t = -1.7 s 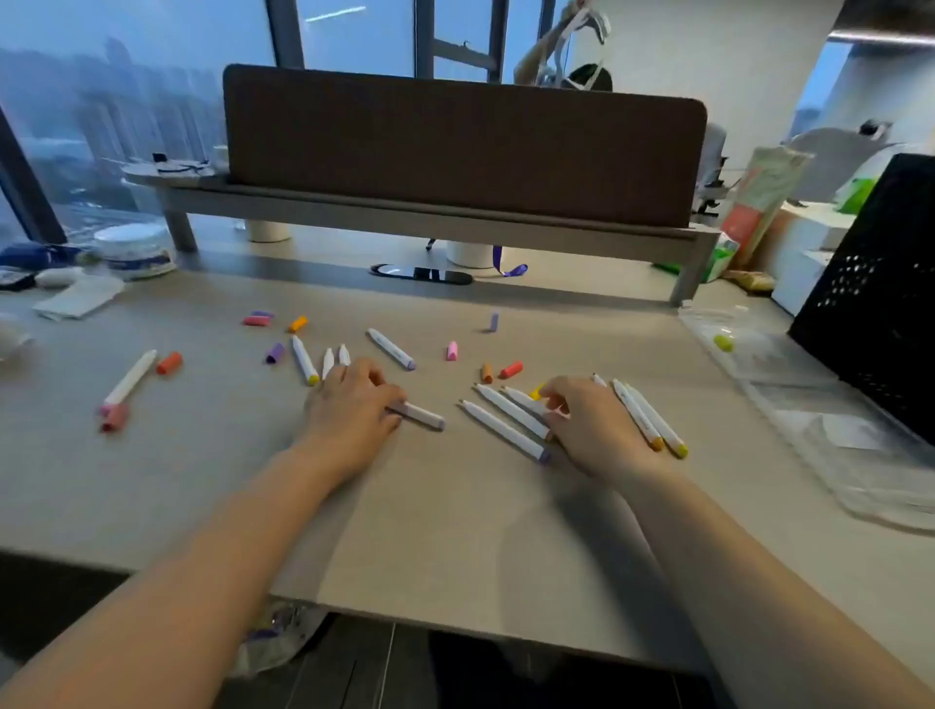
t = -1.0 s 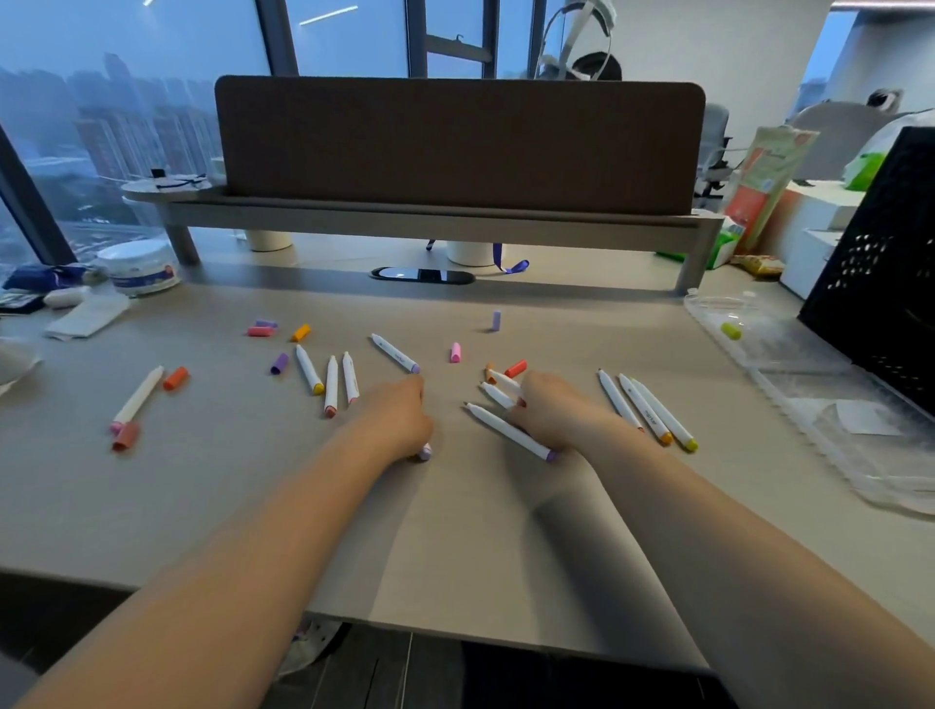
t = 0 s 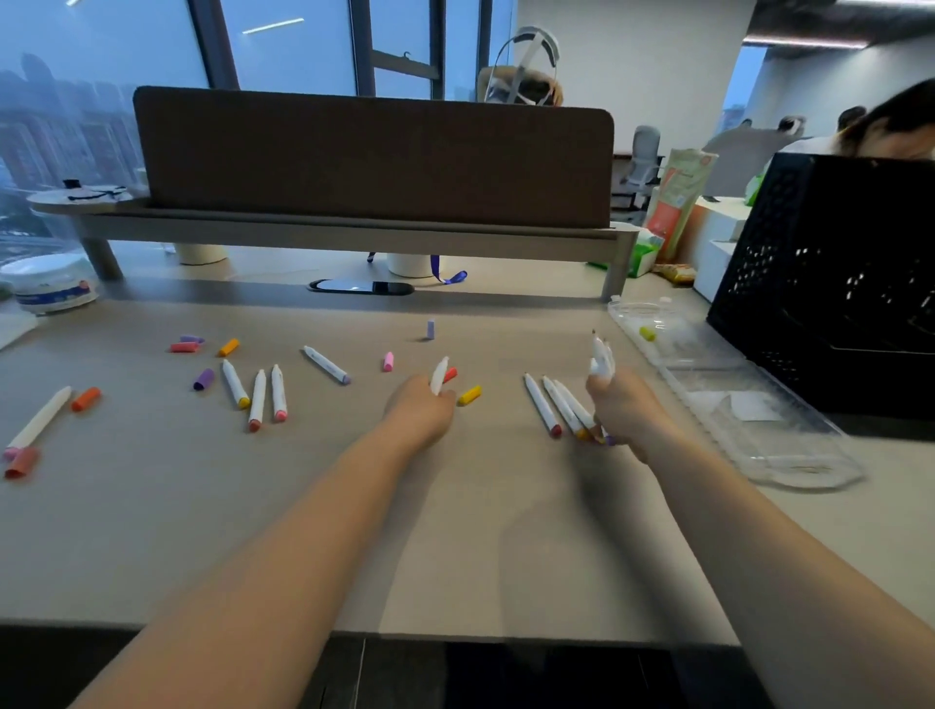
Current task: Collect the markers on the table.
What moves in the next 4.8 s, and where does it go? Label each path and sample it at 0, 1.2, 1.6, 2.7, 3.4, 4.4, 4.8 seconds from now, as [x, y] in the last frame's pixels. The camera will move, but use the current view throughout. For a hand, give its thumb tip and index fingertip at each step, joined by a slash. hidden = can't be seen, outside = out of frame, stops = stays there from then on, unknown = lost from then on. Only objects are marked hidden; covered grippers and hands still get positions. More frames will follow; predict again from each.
white marker with light purple end: [440, 376] [333, 357] [212, 380] [213, 351] [24, 357] [85, 312] hidden
white marker with purple end: [600, 365] [530, 365] [376, 357] hidden hidden hidden hidden
white marker with orange end: [564, 408] [530, 409] hidden hidden hidden hidden hidden
white marker with yellow end: [235, 383] [235, 383] [235, 383] [233, 373] [45, 374] [108, 340] hidden
white marker with rose end: [279, 393] [279, 393] [279, 393] [267, 395] [164, 383] [206, 359] [444, 383]
white marker with pink end: [39, 421] [39, 421] [39, 421] [39, 421] hidden [117, 336] hidden
left hand: [448, 387]/[438, 388] [342, 384]/[338, 386] [253, 400]/[224, 398] [237, 375]/[219, 373] [47, 379]/[48, 397] [134, 341]/[146, 347] [395, 348]/[387, 354]
right hand: [596, 379]/[593, 401] [523, 386]/[535, 410] [364, 384]/[384, 374] [281, 389]/[290, 391] [185, 370]/[195, 371] [218, 344]/[230, 347] [436, 346]/[446, 349]

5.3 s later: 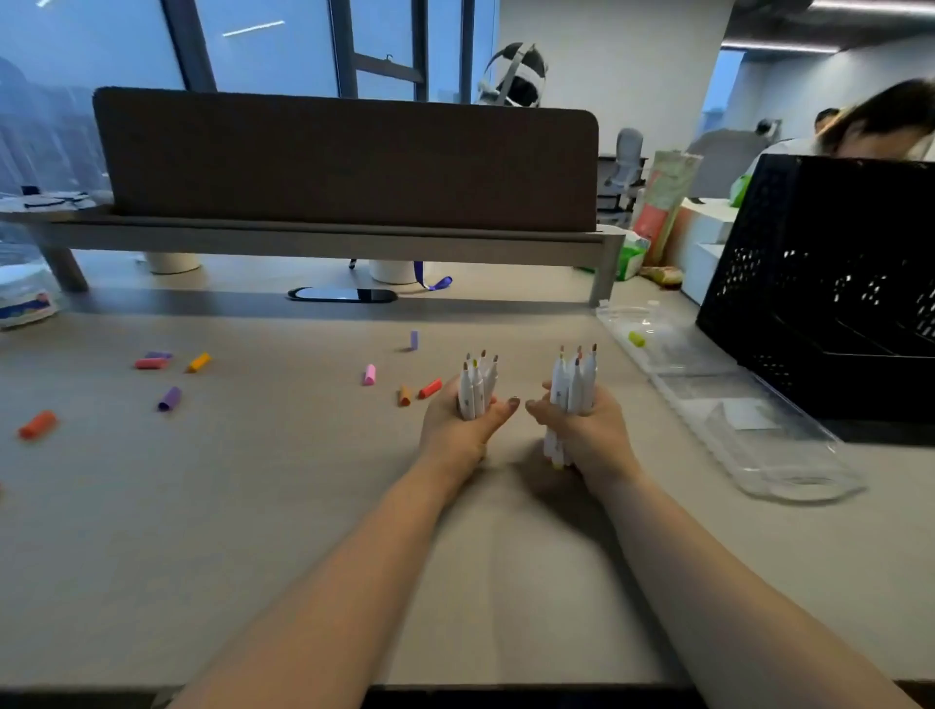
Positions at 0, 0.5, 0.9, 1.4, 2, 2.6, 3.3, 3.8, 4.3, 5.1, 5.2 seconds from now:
yellow cap: [455, 409] [455, 409] [455, 409] [455, 409] [455, 409] [455, 409] [455, 409] hidden hidden [421, 335] [423, 334]
red cap: [430, 389] [430, 389] [430, 389] [430, 389] [430, 389] [430, 389] [430, 389] [430, 389] [449, 361] hidden hidden
left hand: [515, 399]/[497, 401] [515, 397]/[501, 399] [523, 374]/[492, 389] [555, 410]/[536, 378] [563, 387]/[499, 392] [591, 447]/[526, 378] [411, 399]/[395, 382] [306, 424]/[291, 407] [411, 395]/[412, 364] [374, 360]/[357, 366] [364, 353]/[346, 360]
right hand: [530, 403]/[548, 387] [527, 403]/[538, 402] [568, 398]/[576, 400] [565, 396]/[584, 411] [572, 380]/[597, 393] [613, 357]/[602, 370] [497, 378]/[498, 371] [439, 384]/[436, 362] [439, 353]/[436, 351] [407, 331]/[418, 331] [407, 323]/[414, 328]

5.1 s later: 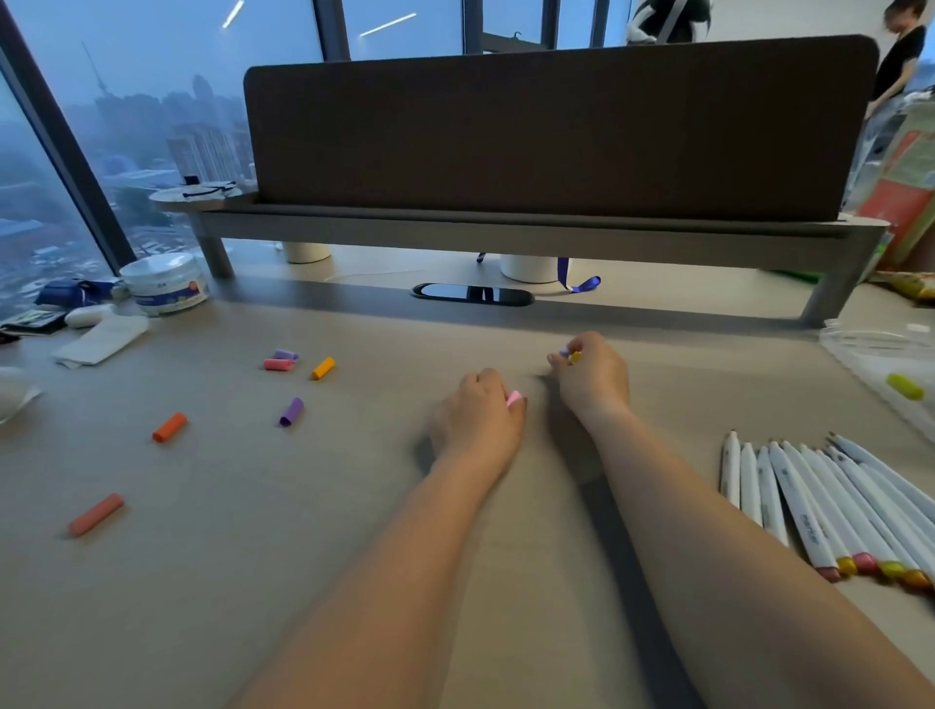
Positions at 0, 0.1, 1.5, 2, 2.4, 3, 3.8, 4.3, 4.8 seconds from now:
yellow cap: [574, 355] [578, 354] [331, 364] [335, 347] [338, 336] [338, 336] [339, 337] [546, 333] [783, 395]
rose cap: [278, 364] [278, 364] [278, 364] [278, 364] [278, 364] [278, 360] [353, 375] [408, 386] [707, 369]
light purple cap: [285, 354] [285, 354] [285, 354] [285, 354] [285, 354] [291, 352] [330, 328] hidden hidden
left hand: [518, 386]/[495, 389] [507, 377]/[483, 381] [119, 418]/[104, 443] [182, 399]/[159, 415] [210, 375]/[194, 389] [275, 353]/[264, 352] [273, 370]/[265, 370] [407, 380]/[389, 386] [721, 372]/[703, 374]
right hand: [558, 349]/[569, 348] [560, 340]/[566, 345] [319, 358]/[327, 361] [302, 361]/[335, 357] [330, 331]/[335, 332] [293, 345]/[302, 346] [329, 325]/[339, 350] [521, 316]/[526, 328] [752, 402]/[762, 393]

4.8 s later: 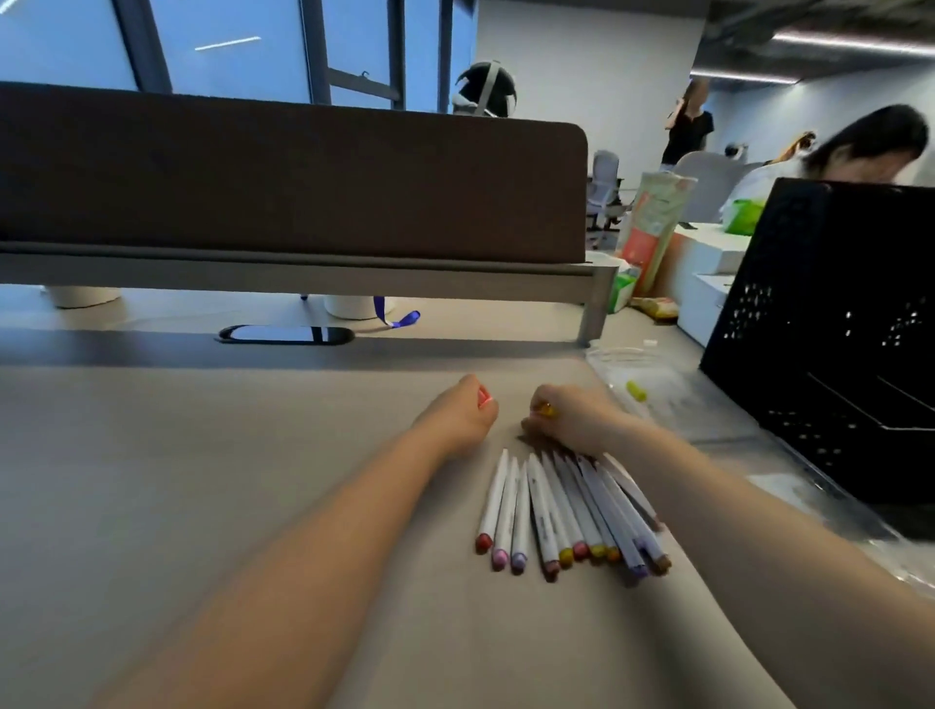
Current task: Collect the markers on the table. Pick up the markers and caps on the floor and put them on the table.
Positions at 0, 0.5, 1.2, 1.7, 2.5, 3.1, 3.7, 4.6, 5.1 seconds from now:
yellow cap: [546, 411] [557, 424] [573, 442] [573, 442] [573, 442] hidden hidden hidden hidden
rose cap: [484, 396] [486, 411] [488, 432] [488, 432] [488, 432] hidden hidden hidden hidden
lime cap: [636, 390] [636, 390] [636, 390] [637, 390] [574, 421] hidden hidden hidden hidden
left hand: [495, 397]/[485, 400] [511, 421]/[503, 400] [481, 370]/[481, 387] [480, 417]/[470, 406] [456, 419]/[461, 408] unknown
right hand: [523, 420]/[534, 411] [514, 428]/[520, 409] [651, 392]/[639, 370] [639, 403]/[645, 382] [606, 388]/[583, 383] outside unknown

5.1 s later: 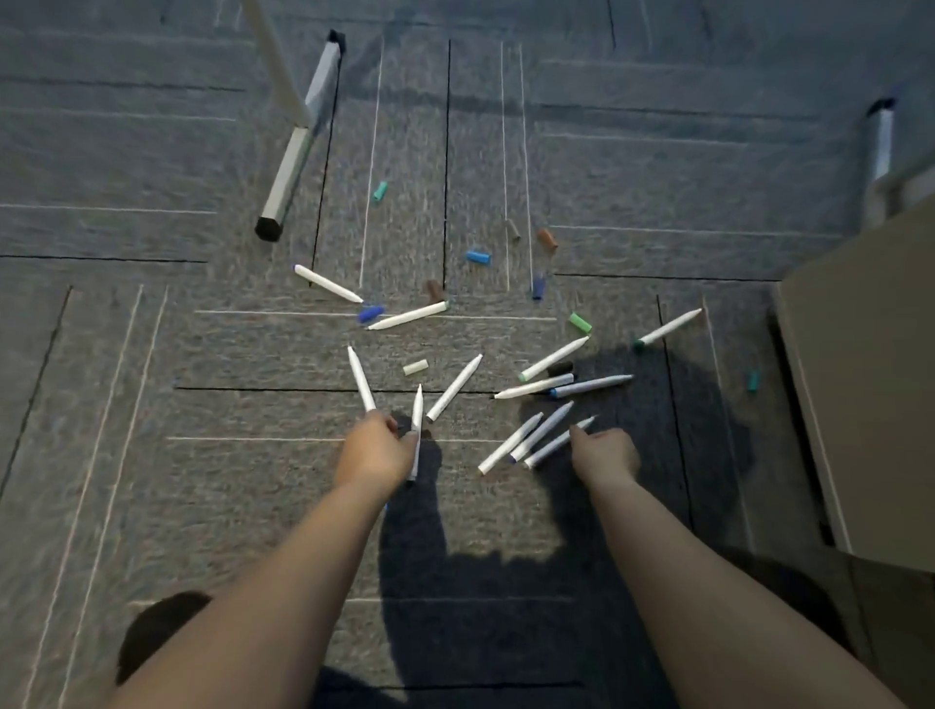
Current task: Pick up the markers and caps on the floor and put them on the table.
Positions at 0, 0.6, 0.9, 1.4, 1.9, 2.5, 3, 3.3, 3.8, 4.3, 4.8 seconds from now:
white marker with gray tip: [416, 427] [407, 398] [488, 405] [477, 406] [350, 366] [427, 348] [441, 354] hidden hidden hidden hidden
white marker with dark tip: [558, 443] [568, 435] [578, 411] [624, 402] [623, 377] hidden hidden hidden hidden hidden hidden
white marker with brown end: [510, 443] [510, 443] [510, 443] [472, 413] hidden hidden hidden hidden hidden hidden hidden
white marker with blue end: [542, 431] [542, 431] [542, 431] [613, 399] hidden hidden hidden hidden hidden hidden hidden
white marker with beige end: [454, 387] [454, 387] [454, 387] [454, 387] [454, 387] [454, 387] [448, 362] hidden hidden hidden hidden
white marker with light green end: [554, 358] [554, 358] [554, 358] [554, 358] [554, 358] [554, 358] [554, 358] [554, 358] [591, 356] [650, 346] [549, 319]
white marker with green end: [408, 316] [408, 316] [408, 316] [408, 316] [408, 316] [408, 316] [408, 316] [408, 316] [432, 312] [412, 343] hidden
white marker with teal end: [669, 327] [669, 327] [669, 327] [669, 327] [669, 327] [669, 327] [669, 327] [669, 327] [669, 327] [661, 321] [571, 263]
left hand: [415, 427]/[398, 431] [417, 411]/[402, 420] [499, 430]/[484, 428] [483, 422]/[473, 436] [380, 385]/[354, 393] [443, 374]/[423, 368] [457, 376]/[444, 386] [416, 340]/[403, 333] [428, 301]/[409, 309] [418, 332]/[400, 336] [333, 285]/[314, 282]
right hand: [574, 428]/[580, 450] [570, 415]/[573, 436] [555, 415]/[562, 427] [597, 405]/[609, 405] [590, 380]/[604, 397] [528, 370]/[533, 364] [551, 370]/[560, 386] [570, 334]/[591, 347] [609, 322]/[613, 339] [649, 320]/[670, 338] [556, 285]/[556, 284]

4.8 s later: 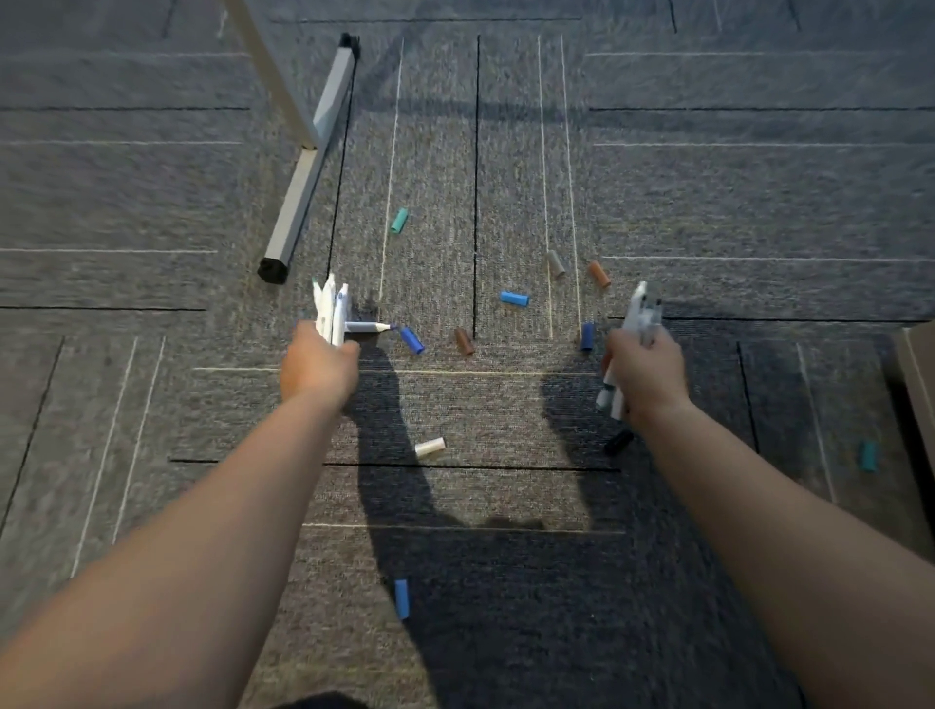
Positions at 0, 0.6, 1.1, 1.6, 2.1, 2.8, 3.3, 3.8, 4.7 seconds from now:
white marker with light green end: [608, 389] [563, 378] hidden hidden hidden hidden hidden hidden hidden
white marker with teal end: [634, 314] [586, 309] outside hidden hidden hidden hidden hidden hidden
white marker with dark blue end: [359, 326] [348, 304] [412, 187] hidden hidden hidden hidden hidden hidden
left hand: [345, 342]/[323, 336] [353, 318]/[326, 326] [420, 173]/[444, 172] unknown
right hand: [614, 341]/[615, 342] [562, 335]/[565, 338] outside unknown

